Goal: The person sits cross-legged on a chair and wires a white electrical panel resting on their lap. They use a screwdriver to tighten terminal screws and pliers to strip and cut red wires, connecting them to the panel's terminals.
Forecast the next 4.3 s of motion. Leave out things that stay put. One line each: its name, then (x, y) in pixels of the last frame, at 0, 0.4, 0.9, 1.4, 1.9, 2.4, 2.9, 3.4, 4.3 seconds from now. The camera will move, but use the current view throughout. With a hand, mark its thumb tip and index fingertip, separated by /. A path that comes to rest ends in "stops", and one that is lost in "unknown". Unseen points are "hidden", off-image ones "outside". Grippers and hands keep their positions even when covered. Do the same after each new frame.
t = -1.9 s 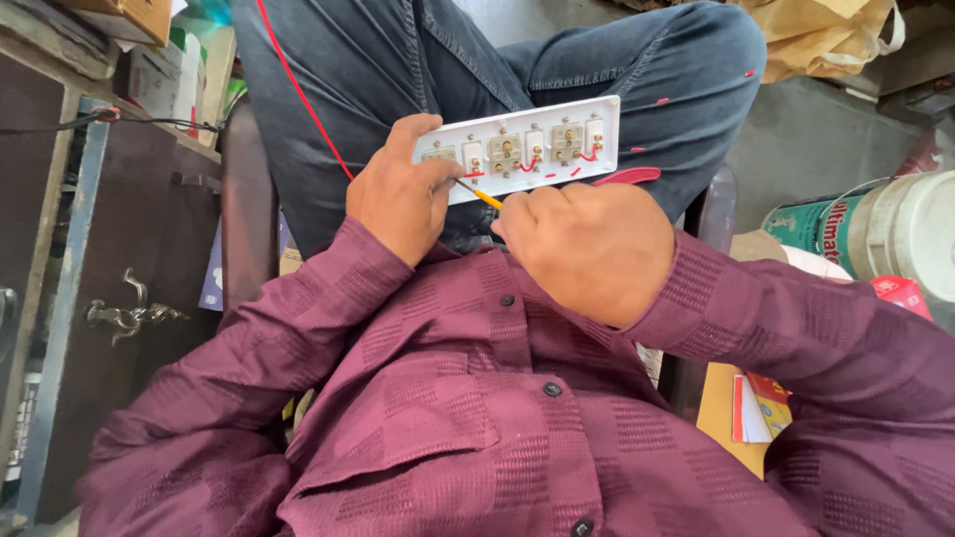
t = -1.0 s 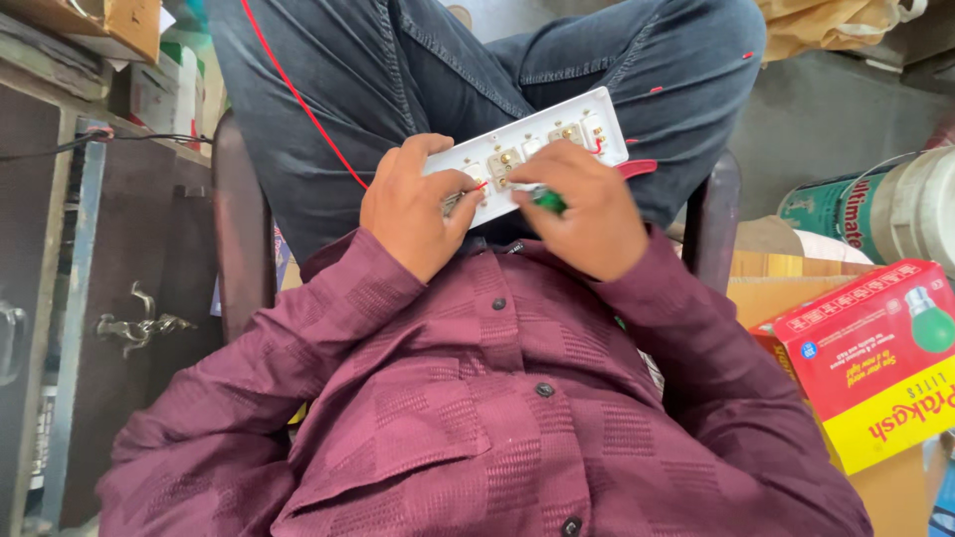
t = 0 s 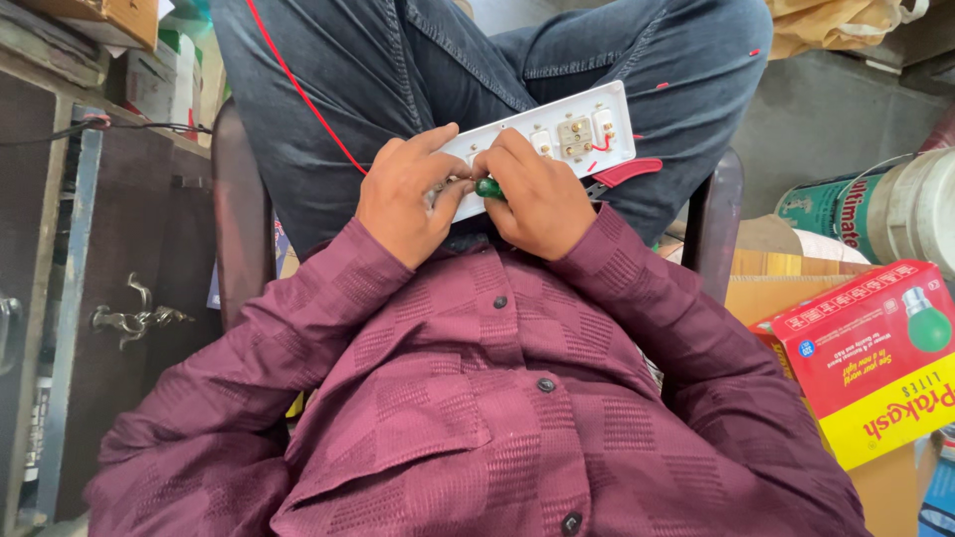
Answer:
green and yellow screwdriver: (486, 186) (518, 171) (518, 174) (494, 192) (530, 169) (622, 183) (574, 165) (544, 170) (510, 196)
left hand: (463, 189)/(461, 173) (464, 195)/(460, 183) (469, 191)/(470, 180) (471, 190)/(467, 179) (475, 191)/(472, 179) (483, 193)/(487, 163) (483, 190)/(496, 172) stops
right hand: (490, 198)/(483, 172) (510, 181)/(501, 159) (505, 185)/(507, 171) (502, 200)/(490, 178) (514, 181)/(528, 161) (619, 196)/(652, 156) (589, 161)/(609, 141) (546, 179)/(561, 159) (524, 235)/(543, 222)

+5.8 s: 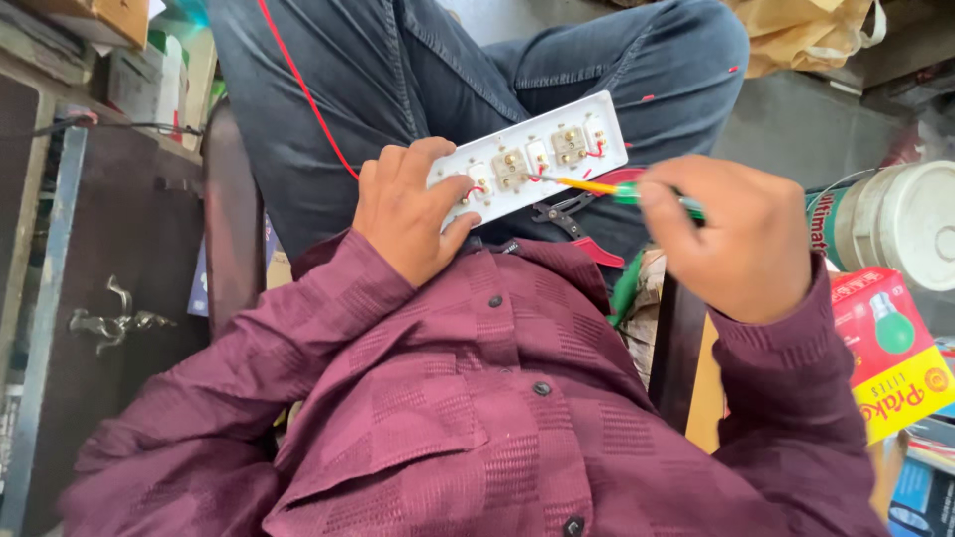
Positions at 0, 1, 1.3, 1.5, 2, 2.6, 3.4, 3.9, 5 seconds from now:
green and yellow screwdriver: (621, 191) (558, 258) (564, 248) stops
red-handled wire stripper pliers: (576, 228) (576, 228) (576, 228) (576, 228) (576, 228) (573, 233) (652, 153) (585, 194) (575, 226)
long red wire: (304, 91) (276, 58) (359, 82) (399, 77) (326, 87) (333, 65) (358, 30) (386, 29) (388, 23)
left hand: (472, 225)/(469, 192) (424, 198)/(451, 138) (428, 233)/(466, 104) (455, 237)/(514, 116) (465, 231)/(505, 114) (468, 201)/(468, 197) (495, 182)/(496, 167) (517, 169)/(525, 157) (500, 143)/(502, 140)
right hand: (645, 190)/(652, 193) (576, 277)/(559, 257) (548, 244)/(548, 227) (500, 232)/(508, 209) (489, 227)/(495, 217) (590, 279)/(554, 211) (594, 192)/(673, 121) (578, 232)/(577, 162) (561, 257)/(568, 188)

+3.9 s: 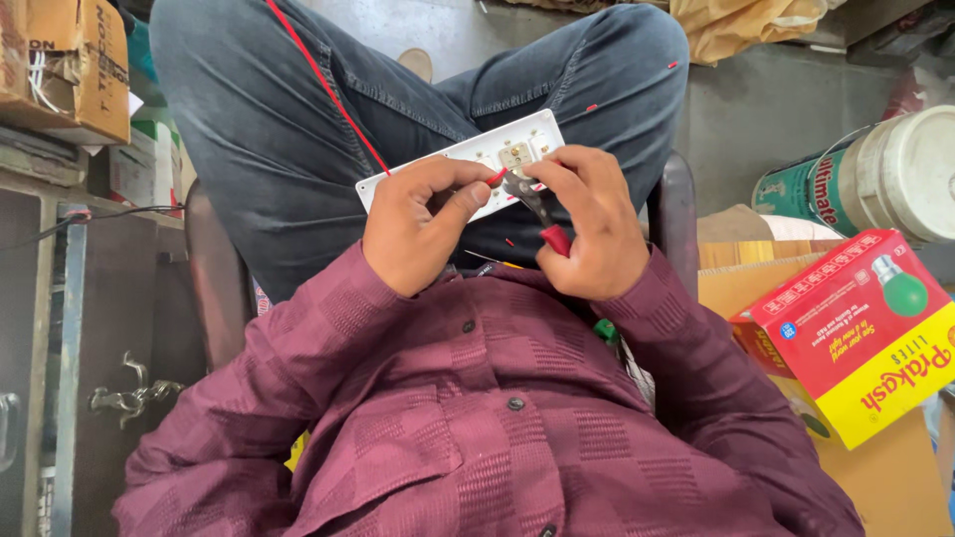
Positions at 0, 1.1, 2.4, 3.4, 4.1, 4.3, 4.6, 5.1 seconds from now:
red-handled wire stripper pliers: (537, 209) (545, 238) (533, 256) stops
long red wire: (328, 90) (332, 84) (555, 67) (484, 82) (332, 85) (335, 92) (354, 96) (360, 95)
left hand: (480, 193)/(488, 180) (461, 171)/(464, 167) (472, 206)/(485, 185) (490, 202)/(496, 192) (478, 189)/(473, 195) (468, 198)/(474, 196) (473, 199)/(466, 202) (476, 197)/(471, 197)
right hand: (554, 242)/(537, 176) (545, 268)/(537, 201) (507, 196)/(531, 191) (500, 211)/(512, 202) (515, 167)/(518, 150) (533, 167)/(534, 146) (514, 185)/(519, 170) (530, 177)/(514, 170)

